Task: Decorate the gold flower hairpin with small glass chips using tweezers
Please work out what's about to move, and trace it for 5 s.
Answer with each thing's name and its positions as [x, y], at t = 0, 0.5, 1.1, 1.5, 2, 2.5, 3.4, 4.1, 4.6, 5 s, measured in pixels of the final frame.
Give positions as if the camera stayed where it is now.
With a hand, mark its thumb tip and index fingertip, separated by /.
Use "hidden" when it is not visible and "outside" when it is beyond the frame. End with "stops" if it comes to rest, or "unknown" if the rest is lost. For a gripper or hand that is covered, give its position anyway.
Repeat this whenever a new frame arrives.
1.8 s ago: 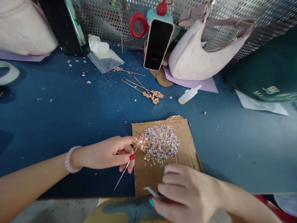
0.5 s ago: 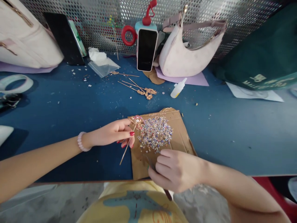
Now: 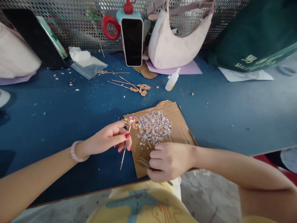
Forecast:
gold flower hairpin with pearl and pink chips: [131, 121] [121, 115] [125, 124] [124, 130] [125, 130] [125, 130] [126, 130] stops
metal tweezers: [148, 165] [157, 144] [170, 118] [172, 116] [171, 117] [171, 114] stops
cardboard sheet with glass chips: [158, 138] [150, 126] [149, 123] stops
left hand: [130, 135]/[129, 135] [124, 126]/[120, 128] [124, 136]/[119, 141] [121, 140]/[121, 153] [123, 141]/[122, 152] [121, 140]/[122, 153] [120, 140]/[123, 152] [121, 139]/[124, 150] stops
right hand: [149, 169]/[152, 169] [137, 155]/[141, 155] [163, 121]/[159, 118] [163, 118]/[162, 121] [162, 120]/[161, 122] [160, 116]/[161, 117] [158, 116]/[159, 118] [158, 117]/[159, 120] stops

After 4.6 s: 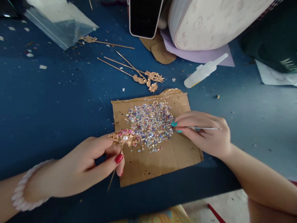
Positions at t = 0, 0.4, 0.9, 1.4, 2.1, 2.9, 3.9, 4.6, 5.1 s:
metal tweezers: [194, 128] [192, 130] [190, 129] [189, 128] [188, 129] [189, 130] [179, 173] [178, 167] [178, 169]
left hand: [118, 155]/[119, 173] [117, 154]/[118, 173] [117, 153]/[119, 175] [118, 153]/[119, 173] [117, 153]/[120, 174] [116, 154]/[120, 168] [118, 153]/[119, 167] [119, 155]/[123, 165] [120, 153]/[124, 164]
right hand: [175, 124]/[175, 131] [173, 127]/[174, 133] [173, 126]/[173, 132] [172, 126]/[171, 132] [170, 128]/[172, 132] [171, 128]/[172, 134] [162, 169]/[162, 169] [160, 166]/[162, 167] [159, 167]/[162, 168]

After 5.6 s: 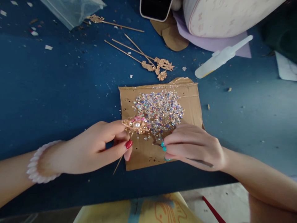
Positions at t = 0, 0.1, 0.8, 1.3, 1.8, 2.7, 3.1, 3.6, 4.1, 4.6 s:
metal tweezers: [185, 157] [186, 157] [187, 152] [191, 126] [192, 130] [191, 128] [191, 150] [185, 157] stops
left hand: [127, 139]/[127, 152] [127, 139]/[128, 151] [127, 139]/[126, 156] [127, 139]/[126, 151] [126, 138]/[124, 151] [126, 139]/[130, 150] [125, 142]/[127, 153] [126, 140]/[127, 154] [128, 145]/[128, 158] [126, 143]/[137, 152]
right hand: [166, 155]/[168, 156] [166, 154]/[168, 155] [167, 152]/[169, 150] [172, 125]/[175, 128] [173, 127]/[175, 131] [171, 125]/[173, 130] [171, 147]/[172, 149] [167, 154]/[169, 156] stops

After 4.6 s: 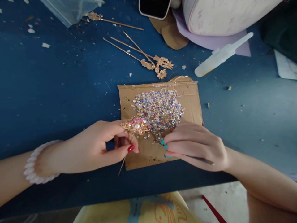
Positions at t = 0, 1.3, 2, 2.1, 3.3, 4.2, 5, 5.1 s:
left hand: [126, 142]/[137, 151] [127, 144]/[132, 153] [129, 144]/[132, 154] [130, 145]/[132, 154] [130, 144]/[145, 131] [130, 145]/[142, 138] [130, 146]/[146, 131] [130, 145]/[147, 132]
right hand: [168, 151]/[170, 154] [165, 155]/[167, 155] [167, 158]/[168, 156] [167, 157]/[167, 157] [164, 152]/[167, 152] stops

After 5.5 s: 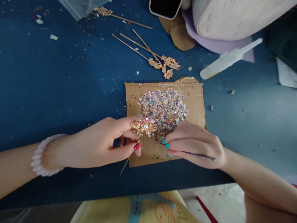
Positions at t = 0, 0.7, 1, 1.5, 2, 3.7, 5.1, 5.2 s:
gold flower hairpin with pearl and pink chips: [144, 128] [145, 128] [144, 127] [145, 126] [143, 120] [144, 118] [146, 126] [146, 126]
metal tweezers: [186, 152] [186, 153] [187, 152] [199, 148] [208, 130] [200, 134] [190, 107] [190, 107]
left hand: [134, 143]/[151, 130] [135, 143]/[150, 132] [135, 142]/[149, 132] [135, 143]/[145, 139] [134, 138]/[136, 136] [134, 142]/[135, 144] [131, 141]/[139, 146] [131, 141]/[139, 146]
right hand: [168, 152]/[169, 150] [168, 152]/[169, 151] [168, 151]/[169, 150] [178, 149]/[178, 149] [171, 129]/[177, 133] [169, 131]/[171, 134] [173, 114]/[172, 115] [172, 115]/[172, 115]

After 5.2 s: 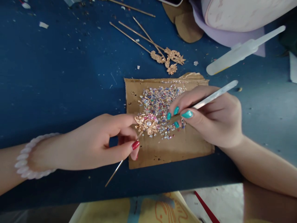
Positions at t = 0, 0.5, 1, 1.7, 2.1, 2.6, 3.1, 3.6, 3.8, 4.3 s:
left hand: [131, 141]/[140, 147] [131, 142]/[135, 149] [132, 142]/[135, 150] [132, 141]/[136, 150] [132, 141]/[136, 150] [132, 142]/[134, 153] [132, 142]/[135, 152] [132, 142]/[135, 152] [134, 142]/[136, 150] [131, 143]/[134, 152]
right hand: [176, 114]/[176, 115] [178, 114]/[179, 116] [175, 116]/[177, 118] [175, 115]/[177, 118] [174, 117]/[176, 120] [174, 117]/[177, 121] [174, 116]/[176, 119] [172, 117]/[176, 121] [174, 116]/[176, 120] [175, 115]/[175, 119]

